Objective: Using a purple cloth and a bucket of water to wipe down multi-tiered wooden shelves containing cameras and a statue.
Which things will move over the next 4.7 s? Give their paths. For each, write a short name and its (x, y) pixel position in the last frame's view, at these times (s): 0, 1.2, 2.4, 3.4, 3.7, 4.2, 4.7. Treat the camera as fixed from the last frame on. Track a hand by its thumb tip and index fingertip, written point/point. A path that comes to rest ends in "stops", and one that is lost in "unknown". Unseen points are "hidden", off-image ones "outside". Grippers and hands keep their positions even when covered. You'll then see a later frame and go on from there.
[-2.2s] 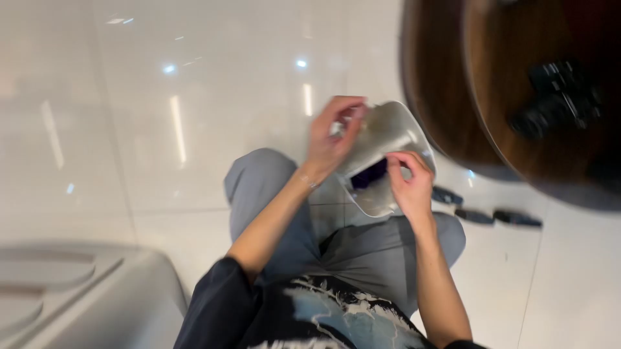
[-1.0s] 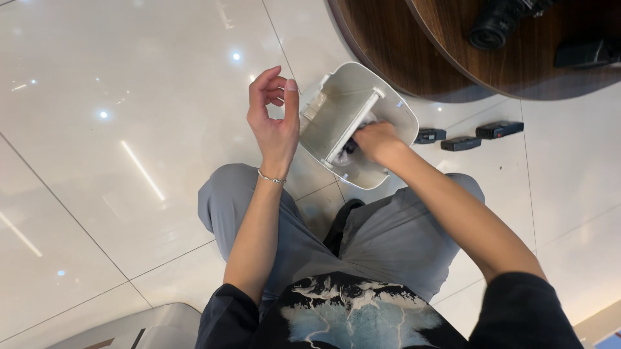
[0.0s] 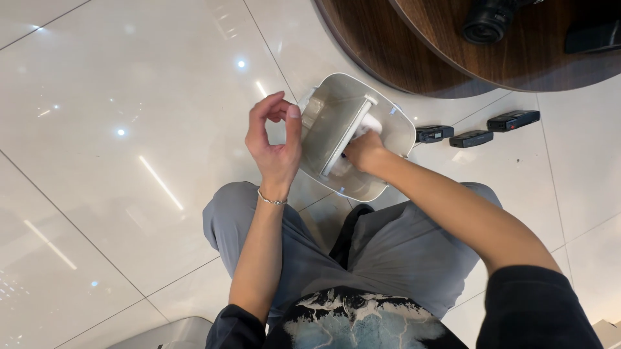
purple cloth: (345, 153) hidden (340, 159) (349, 148) (360, 117) (355, 90) (331, 96)
left hand: (296, 109)/(283, 94) (301, 109)/(289, 94) (318, 109)/(314, 102) (303, 109)/(300, 102) (340, 133)/(328, 103) (337, 113)/(333, 95) (323, 95)/(323, 88)
right hand: (358, 157)/(351, 154) (338, 122)/(332, 118) (351, 162)/(346, 155) (360, 148)/(357, 143) (377, 105)/(368, 109) (386, 68)/(376, 69) (324, 128)/(335, 82)

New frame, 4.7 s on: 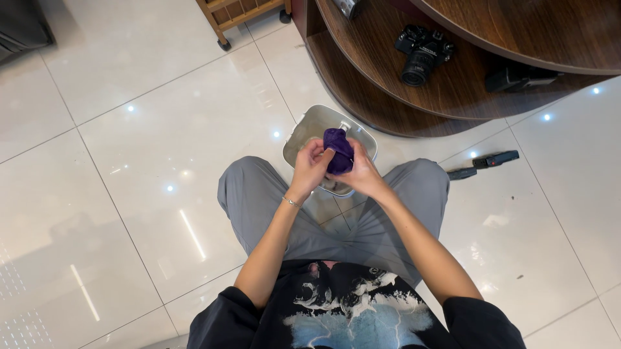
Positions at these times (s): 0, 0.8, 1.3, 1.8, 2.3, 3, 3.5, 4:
purple cloth: (338, 150) (337, 151) (340, 150) (347, 153) (343, 160) (336, 152) (353, 148) (340, 155)
left hand: (331, 149)/(332, 144) (340, 172)/(324, 131) (344, 164)/(336, 138) (342, 163)/(336, 144) (335, 165)/(337, 150) (328, 156)/(326, 151) (336, 154)/(353, 131) (329, 153)/(331, 147)
right hand: (331, 175)/(342, 141) (346, 161)/(338, 140) (350, 143)/(340, 136) (340, 145)/(347, 139) (332, 172)/(332, 163) (341, 156)/(341, 146) (344, 165)/(346, 163) (336, 164)/(340, 149)

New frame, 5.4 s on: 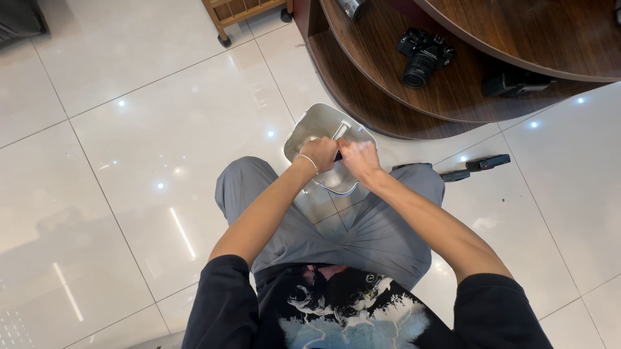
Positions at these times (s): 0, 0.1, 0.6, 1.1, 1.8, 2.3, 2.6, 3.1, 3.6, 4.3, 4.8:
purple cloth: (339, 154) (339, 154) (352, 155) (339, 158) (339, 159) (360, 156) (361, 155) (358, 139) (362, 149) (359, 173) (354, 180)
left hand: (327, 158)/(330, 153) (327, 159)/(330, 152) (343, 150)/(348, 140) (329, 158)/(330, 157) (335, 158)/(335, 142) (339, 174)/(339, 158) (326, 155)/(326, 159) (313, 137)/(316, 134) (320, 143)/(323, 144) (319, 160)/(321, 148) (328, 155)/(331, 147)
right hand: (342, 158)/(344, 145) (341, 157)/(344, 146) (338, 169)/(343, 169) (341, 163)/(345, 151) (355, 157)/(352, 155) (391, 132)/(376, 136) (399, 123)/(386, 120) (398, 117)/(394, 116) (396, 119)/(381, 121) (347, 190)/(345, 180) (351, 199)/(341, 182)

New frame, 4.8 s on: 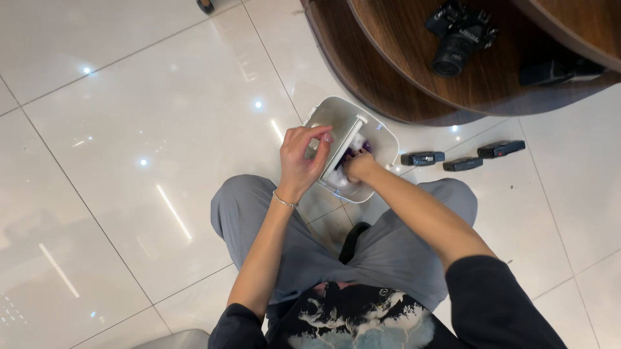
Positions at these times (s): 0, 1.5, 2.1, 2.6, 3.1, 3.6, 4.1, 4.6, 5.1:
purple cloth: (355, 153) (351, 167) (349, 169) (344, 170) (353, 152) (358, 132) (340, 134) (336, 128) (334, 132)
left hand: (327, 136)/(329, 128) (343, 142)/(343, 133) (339, 142)/(340, 129) (337, 139)/(338, 127) (341, 144)/(334, 125) (346, 150)/(340, 127) (340, 141)/(334, 115) (324, 133)/(319, 109) (344, 160)/(328, 106)
right hand: (354, 173)/(342, 156) (357, 181)/(340, 173) (368, 182)/(358, 177) (365, 179)/(350, 171) (360, 143)/(349, 140) (380, 112)/(367, 114) (343, 166)/(356, 121) (340, 142)/(341, 119) (337, 145)/(326, 117)

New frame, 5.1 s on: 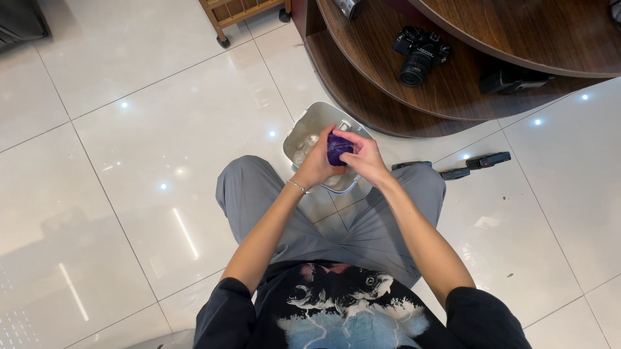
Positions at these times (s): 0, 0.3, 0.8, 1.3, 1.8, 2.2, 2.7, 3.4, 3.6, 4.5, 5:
purple cloth: (339, 149) (336, 148) (345, 153) (348, 160) (345, 156) (349, 146) (357, 156) (347, 158) stops
left hand: (346, 175)/(334, 126) (347, 165)/(332, 123) (341, 160)/(344, 134) (341, 162)/(350, 145) (337, 158)/(338, 151) (339, 154)/(342, 141) (346, 153)/(361, 130) (334, 157)/(336, 157) (331, 164)/(333, 160) (335, 161)/(337, 156) (334, 174)/(335, 152)
right hand: (341, 161)/(332, 136) (340, 154)/(334, 131) (351, 137)/(339, 151) (339, 178)/(338, 168) (342, 163)/(348, 149) (346, 161)/(354, 156) (346, 168)/(344, 168) (341, 166)/(346, 152) (343, 164)/(349, 151) (344, 161)/(351, 149) (345, 178)/(352, 150)

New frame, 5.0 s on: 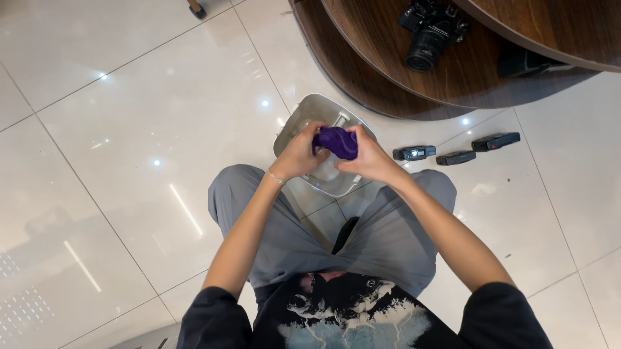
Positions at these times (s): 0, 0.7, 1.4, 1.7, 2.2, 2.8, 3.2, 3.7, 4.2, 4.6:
purple cloth: (337, 142) (338, 141) (332, 119) (316, 128) (349, 116) (356, 129) (375, 132) (398, 143) (417, 136) (390, 145)
left hand: (329, 160)/(328, 137) (327, 144)/(321, 136) (316, 120)/(314, 124) (305, 106)/(300, 109) (316, 91)/(303, 88) (330, 59)/(337, 78) (356, 58)/(359, 84) (336, 64)/(337, 90) (338, 69)/(327, 66) (332, 63)/(334, 57)
right hand: (340, 165)/(346, 134) (344, 138)/(343, 132) (351, 106)/(351, 84) (335, 131)/(326, 124) (404, 83)/(395, 65) (402, 142)/(388, 142) (396, 155)/(363, 152) (461, 138)/(446, 128) (517, 135)/(510, 113) (457, 147)/(431, 148)

